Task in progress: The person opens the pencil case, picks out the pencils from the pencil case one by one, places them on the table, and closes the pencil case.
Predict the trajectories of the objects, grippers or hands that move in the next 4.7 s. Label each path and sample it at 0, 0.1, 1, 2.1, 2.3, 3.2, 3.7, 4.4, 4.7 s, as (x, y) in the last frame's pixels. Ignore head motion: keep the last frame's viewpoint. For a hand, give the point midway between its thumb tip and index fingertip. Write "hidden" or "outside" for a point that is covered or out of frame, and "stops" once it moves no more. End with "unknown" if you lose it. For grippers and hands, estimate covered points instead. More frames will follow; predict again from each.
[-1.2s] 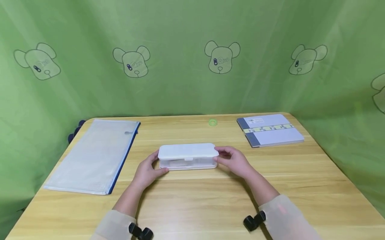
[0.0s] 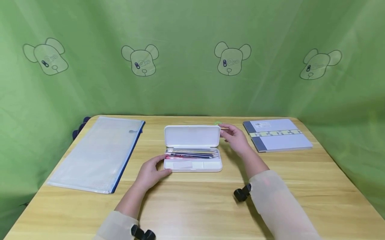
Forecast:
right hand: (229, 128) (228, 127) (228, 128) (218, 149) (215, 152) stops

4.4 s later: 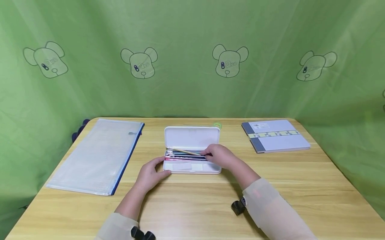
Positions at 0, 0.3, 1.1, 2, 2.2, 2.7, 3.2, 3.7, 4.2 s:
dark navy pencil: (194, 155) (195, 155) (226, 154) (258, 162) stops
right hand: (213, 156) (214, 155) (245, 156) (277, 164) (277, 164) (270, 156) (237, 153) (218, 154) (216, 155)

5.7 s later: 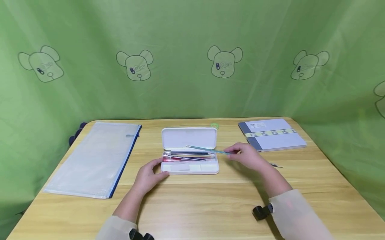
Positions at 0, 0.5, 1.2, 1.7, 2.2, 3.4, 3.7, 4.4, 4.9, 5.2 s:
teal pencil: (212, 151) (240, 156) (256, 164) stops
pale yellow pencil: (189, 157) (189, 157) (189, 157) (189, 157) (189, 157) (189, 157) (190, 157) (193, 154) (206, 150) (219, 151)
right hand: (235, 152) (263, 160) (280, 168) (280, 170) (272, 165) (215, 155) (214, 155) (215, 155) (228, 152) (243, 154)

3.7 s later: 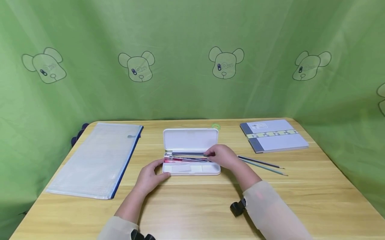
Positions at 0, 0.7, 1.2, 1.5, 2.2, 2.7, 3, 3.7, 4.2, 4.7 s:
pale yellow pencil: (191, 157) (195, 155) (208, 151) (221, 152) (253, 164) (260, 170) stops
right hand: (216, 156) (217, 155) (230, 153) (245, 155) (276, 169) (284, 175) (284, 176) (268, 166) (244, 158) (226, 154)

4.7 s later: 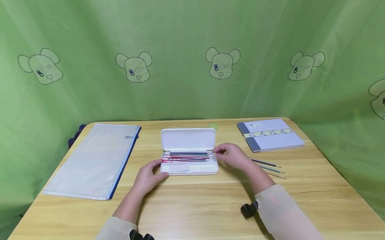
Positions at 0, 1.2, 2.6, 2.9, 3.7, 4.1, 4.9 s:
dark purple pencil: (187, 159) (188, 159) (221, 153) (238, 157) (257, 172) stops
right hand: (223, 154) (211, 159) (244, 155) (259, 159) (281, 176) (282, 178) (269, 170)

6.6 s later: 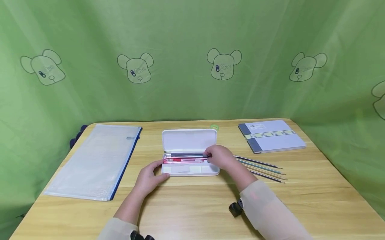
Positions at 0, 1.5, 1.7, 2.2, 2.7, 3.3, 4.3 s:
teal pencil: (189, 155) (194, 157) (197, 156) (210, 154) (239, 159) (257, 173) (260, 179)
right hand: (215, 158) (216, 156) (219, 155) (234, 155) (261, 163) (282, 177) (284, 185)

